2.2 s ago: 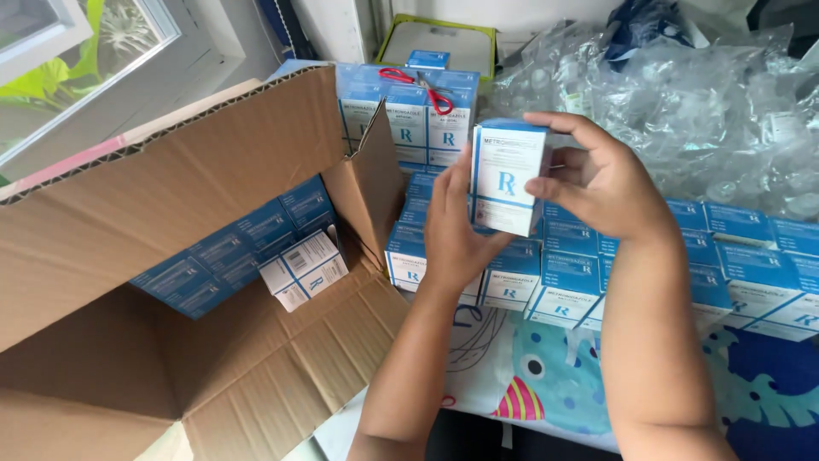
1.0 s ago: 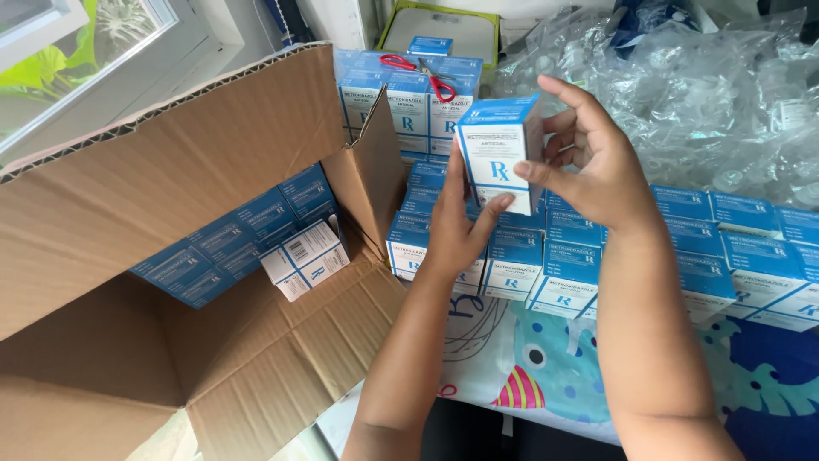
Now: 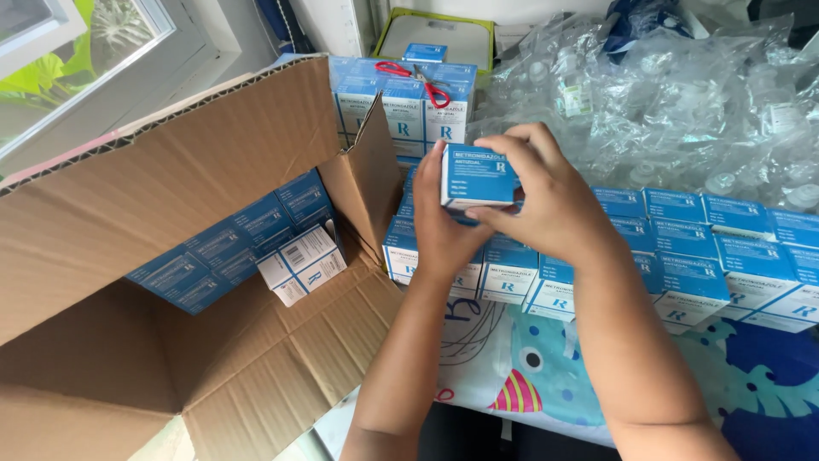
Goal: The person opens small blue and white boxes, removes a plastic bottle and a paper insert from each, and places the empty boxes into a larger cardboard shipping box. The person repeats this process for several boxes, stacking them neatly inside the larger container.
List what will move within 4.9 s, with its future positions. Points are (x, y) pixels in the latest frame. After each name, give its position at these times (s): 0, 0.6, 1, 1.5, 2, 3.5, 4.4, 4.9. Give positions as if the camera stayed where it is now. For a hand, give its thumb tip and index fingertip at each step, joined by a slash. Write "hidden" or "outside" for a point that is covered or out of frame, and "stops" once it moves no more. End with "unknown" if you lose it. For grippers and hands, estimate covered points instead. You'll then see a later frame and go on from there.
blue and white medicine box: (479, 182) (468, 185) (472, 180) (472, 184) (494, 199) (471, 192) (455, 187) (466, 192)
clear plastic bottle: hidden hidden hidden hidden hidden hidden (460, 187) (482, 186)
folded paper insert: hidden hidden hidden hidden hidden (500, 169) (497, 192) (512, 224)
left hand: (504, 214)/(440, 145) (467, 191)/(432, 149) (484, 192)/(440, 151) (490, 203)/(449, 150) (514, 217)/(476, 168) (504, 207)/(448, 160) (494, 204)/(416, 163) (494, 212)/(442, 166)
right hand: (472, 216)/(488, 144) (458, 212)/(476, 151) (460, 207)/(482, 147) (499, 182)/(507, 143) (503, 184)/(493, 162) (514, 182)/(499, 142) (518, 200)/(506, 184) (491, 188)/(485, 170)

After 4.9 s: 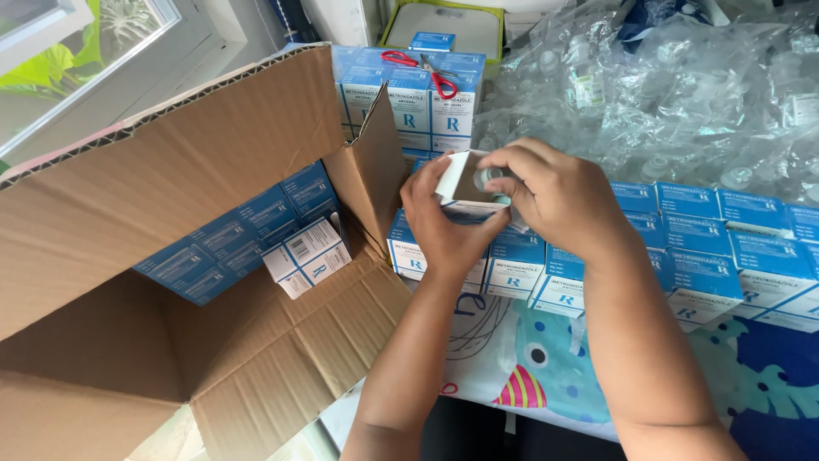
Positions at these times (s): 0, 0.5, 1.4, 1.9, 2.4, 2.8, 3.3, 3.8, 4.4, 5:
blue and white medicine box: (471, 187) (478, 194) (475, 196) (474, 192) (451, 181) (473, 183) (477, 188) (467, 185) (473, 189) (469, 184)
clear plastic bottle: (488, 181) (502, 163) (508, 165) (485, 192) (455, 177) (481, 181) (484, 185) (475, 181) hidden hidden
folded paper insert: (518, 219) (520, 210) (520, 212) (531, 225) (510, 180) (527, 164) (509, 165) (500, 178) (489, 174) (474, 168)
left hand: (499, 207)/(446, 160) (505, 207)/(444, 157) (506, 206)/(441, 159) (506, 208)/(443, 162) (495, 196)/(414, 160) (512, 203)/(438, 158) (515, 207)/(444, 163) (503, 199)/(436, 158) (506, 204)/(447, 161) (502, 199)/(440, 158)
right hand: (496, 183)/(490, 164) (550, 124)/(539, 122) (570, 125)/(556, 122) (497, 191)/(482, 160) (526, 206)/(528, 145) (547, 150)/(551, 144) (493, 191)/(486, 154) (486, 193)/(471, 163) (494, 179)/(479, 165) (491, 195)/(482, 175)

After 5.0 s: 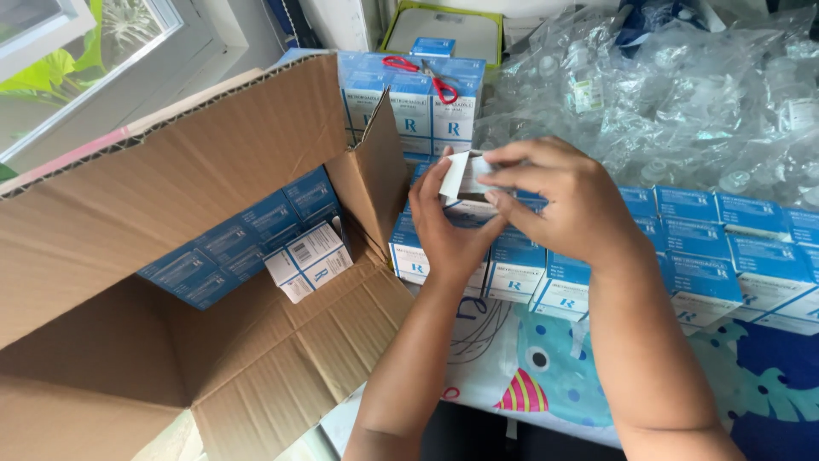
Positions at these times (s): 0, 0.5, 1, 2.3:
blue and white medicine box: (473, 190) (480, 186) (507, 181) (515, 191)
folded paper insert: (479, 174) (482, 172) (497, 163) hidden
left hand: (506, 205)/(445, 163) (509, 210)/(439, 160) (491, 194)/(477, 154) (506, 201)/(497, 164)
right hand: (496, 201)/(487, 181) (495, 185)/(489, 164) (514, 171)/(501, 152) (525, 164)/(547, 91)

